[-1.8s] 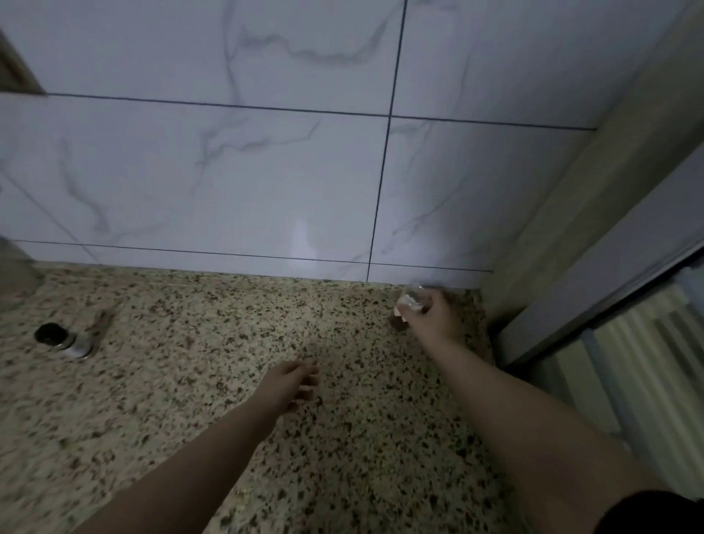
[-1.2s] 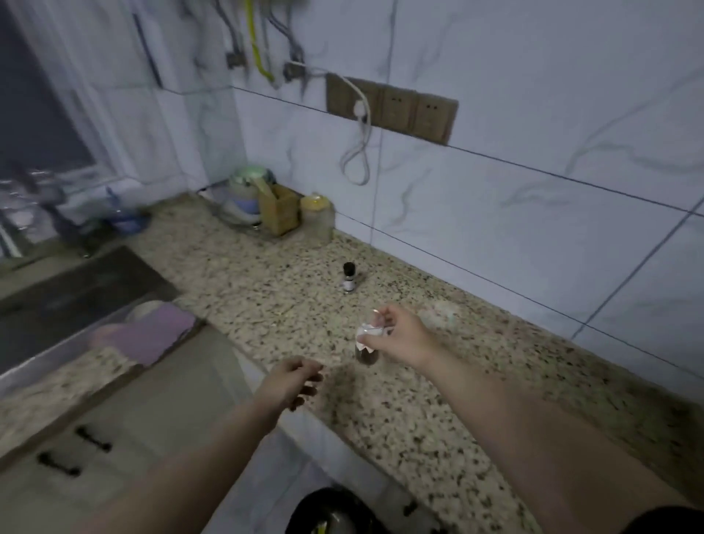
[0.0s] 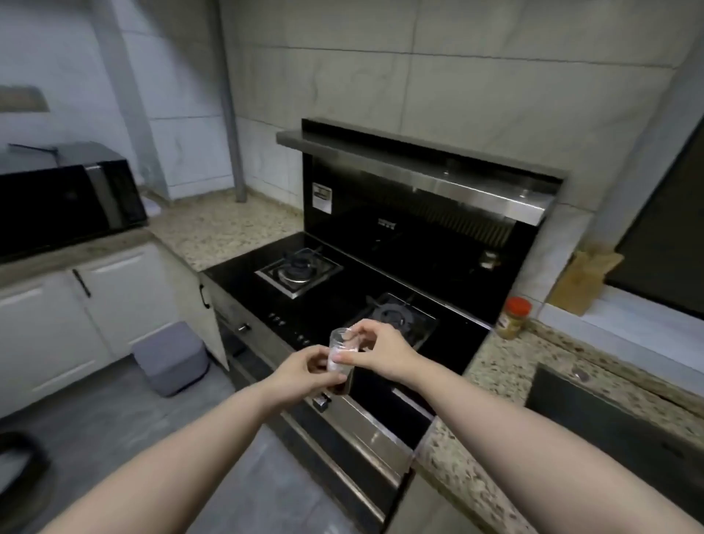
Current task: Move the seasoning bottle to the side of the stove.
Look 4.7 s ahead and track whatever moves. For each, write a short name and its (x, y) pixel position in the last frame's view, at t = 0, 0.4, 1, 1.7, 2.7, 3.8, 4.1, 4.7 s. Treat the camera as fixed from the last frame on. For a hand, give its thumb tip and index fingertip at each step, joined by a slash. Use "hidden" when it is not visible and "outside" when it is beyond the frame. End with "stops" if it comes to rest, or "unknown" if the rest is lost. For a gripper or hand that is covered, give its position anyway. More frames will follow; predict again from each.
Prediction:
small clear glass seasoning jar with white top: (342, 357) (249, 306) (167, 251) (187, 203) (275, 201) (286, 196) hidden hidden
left hand: (344, 382)/(343, 364) (257, 329)/(252, 319) (183, 276)/(183, 268) (194, 225)/(193, 220) (281, 220)/(283, 218) (294, 227)/(291, 225) (310, 244)/(308, 241) (309, 388)/(305, 388)
right hand: (333, 359)/(344, 343) (250, 324)/(249, 302) (177, 268)/(183, 255) (194, 212)/(194, 204) (273, 214)/(276, 207) (292, 222)/(300, 219) (305, 250)/(313, 245) (259, 477)/(263, 477)

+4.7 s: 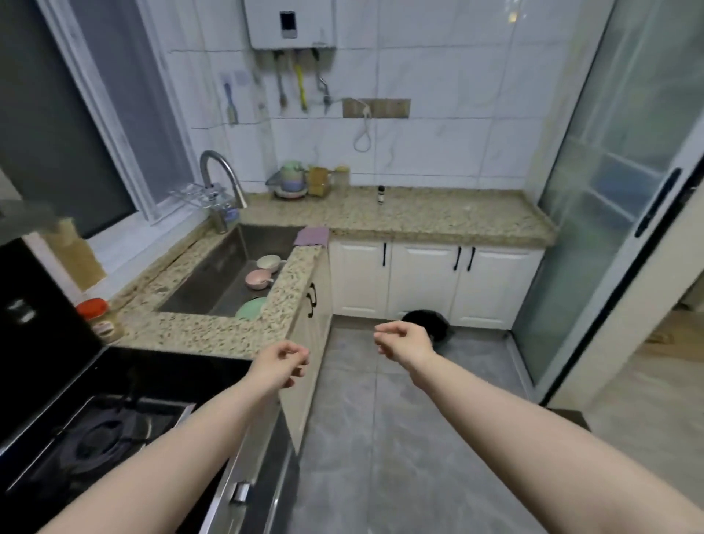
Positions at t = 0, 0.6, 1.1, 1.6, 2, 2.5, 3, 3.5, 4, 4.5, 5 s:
small black-capped seasoning bottle: (381, 194) (381, 194) (381, 194) (381, 194) (381, 194) (381, 194) (383, 195) (348, 187) (297, 199) (260, 250) (272, 404)
left hand: (305, 352)/(305, 356) (369, 265)/(374, 265) (387, 232)/(388, 231) (385, 201)/(387, 201) (367, 186)/(369, 186) (363, 184)/(366, 186) (355, 191)/(357, 192) (334, 193)/(335, 194) (296, 203)/(296, 203) (281, 263)/(277, 265) (328, 408)/(320, 414)
right hand: (375, 341)/(374, 336) (413, 267)/(408, 261) (413, 230)/(411, 228) (411, 203)/(403, 204) (396, 187)/(395, 188) (383, 189)/(390, 184) (376, 194)/(383, 194) (342, 184)/(345, 187) (290, 198)/(294, 198) (254, 249)/(255, 250) (284, 405)/(266, 405)

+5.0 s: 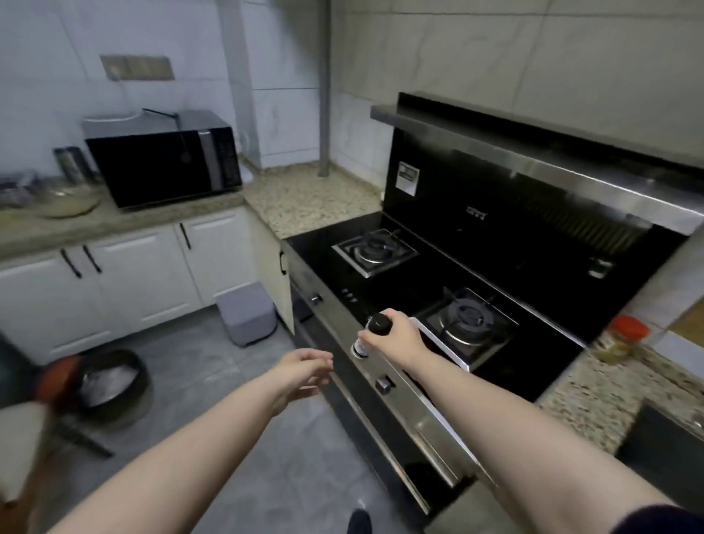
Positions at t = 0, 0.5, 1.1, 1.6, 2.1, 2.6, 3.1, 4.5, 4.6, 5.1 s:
small black-capped seasoning bottle: (370, 335) (266, 264) (211, 211) (266, 197) (304, 180) (333, 182) (368, 190) (379, 190) stops
left hand: (332, 366)/(335, 361) (256, 273)/(254, 272) (212, 218)/(213, 218) (265, 204)/(261, 202) (304, 187)/(301, 184) (332, 191)/(331, 186) (366, 192)/(367, 193) (369, 216)/(367, 213) (366, 224)/(366, 221) (353, 287)/(353, 283)
right hand: (359, 337)/(373, 332) (263, 260)/(267, 248) (207, 207)/(213, 200) (286, 193)/(280, 190) (335, 182)/(327, 179) (363, 180)/(360, 178) (353, 194)/(349, 192) (364, 219)/(366, 217) (361, 228)/(363, 226) (325, 313)/(333, 304)

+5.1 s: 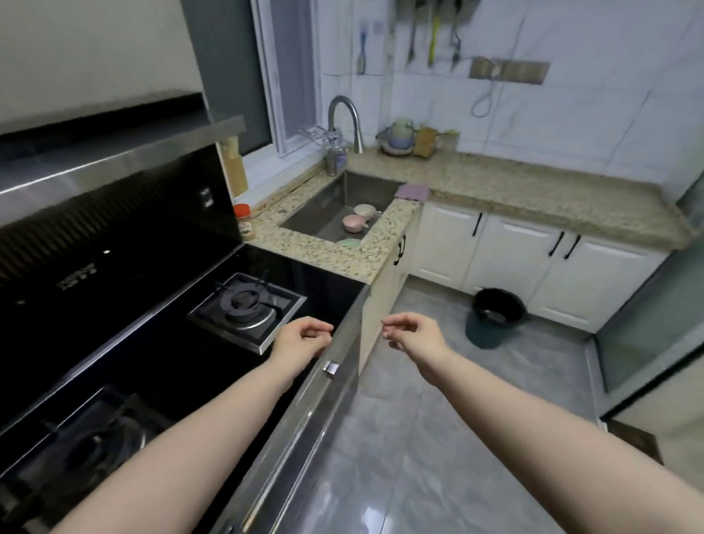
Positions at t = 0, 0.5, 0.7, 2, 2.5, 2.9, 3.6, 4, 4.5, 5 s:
red-lidded spice jar with yellow label: (243, 221) (243, 221) (243, 221) (243, 221) (243, 217) (253, 224) (197, 291) (135, 441) outside outside
left hand: (327, 341)/(331, 333) (374, 300)/(378, 298) (360, 268)/(362, 266) (269, 219)/(268, 218) (261, 229)/(259, 229) (258, 228)/(254, 231) (227, 274)/(209, 295) (189, 403)/(145, 461) outside outside
right hand: (390, 338)/(383, 326) (417, 297)/(413, 290) (402, 269)/(398, 266) (267, 212)/(260, 198) (244, 216)/(237, 204) (246, 207)/(247, 212) (179, 270)/(160, 283) (105, 423)/(62, 457) outside outside

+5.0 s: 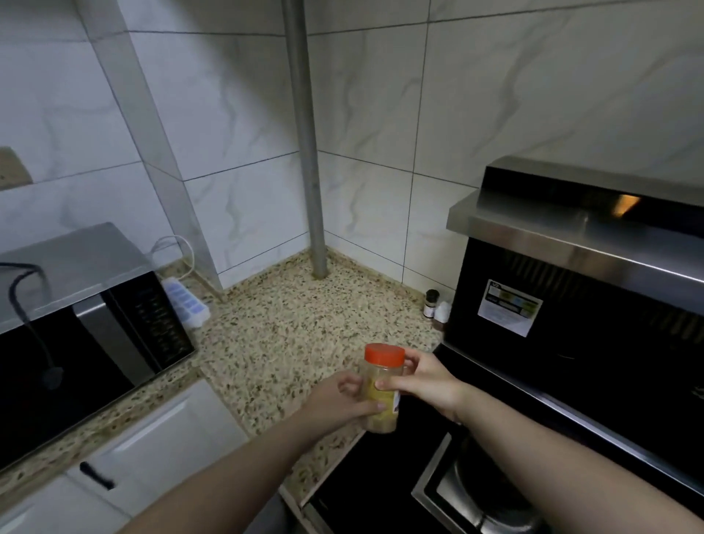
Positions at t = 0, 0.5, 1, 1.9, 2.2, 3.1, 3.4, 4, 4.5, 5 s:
red-lidded spice jar with yellow label: (382, 386) (391, 323) (400, 297) (409, 288) (409, 288) hidden hidden hidden hidden hidden
left hand: (379, 411)/(364, 391) (403, 347)/(395, 328) (404, 319)/(400, 301) (402, 302)/(391, 299) (446, 345)/(444, 345) unknown
right hand: (376, 386)/(378, 356) (398, 342)/(415, 316) (401, 352)/(406, 338) (420, 360)/(430, 346) (447, 375)/(456, 366) unknown

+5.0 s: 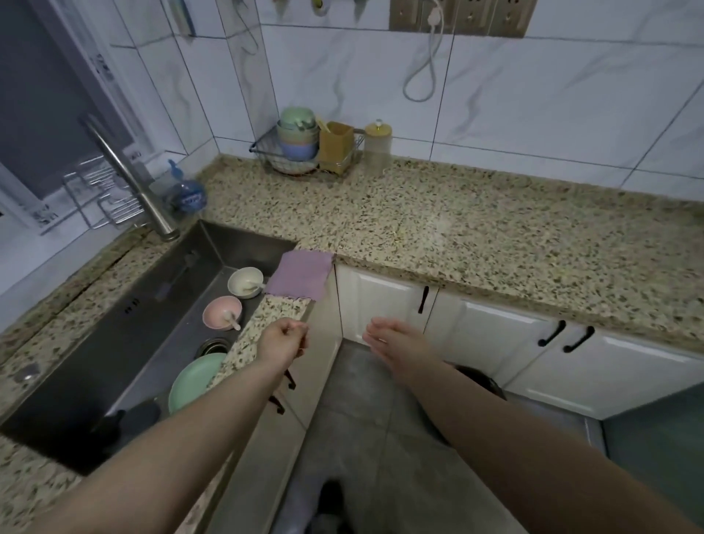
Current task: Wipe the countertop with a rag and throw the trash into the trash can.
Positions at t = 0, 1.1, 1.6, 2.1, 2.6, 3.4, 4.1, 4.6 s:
purple cleaning rag: (300, 274) (299, 265) (418, 238) (637, 284) (642, 275) outside (679, 248) (678, 226)
left hand: (301, 329)/(307, 333) (322, 264)/(317, 263) (416, 222)/(424, 226) (646, 236)/(646, 258) (604, 261)/(620, 259) (571, 230)/(584, 230) (597, 234)/(590, 219) (597, 234)/(591, 220)
right hand: (371, 333)/(369, 327) (384, 267)/(384, 269) (476, 262)/(476, 264) (689, 266)/(631, 271) (686, 269)/(652, 271) outside (649, 248)/(662, 232) (655, 221)/(662, 208)

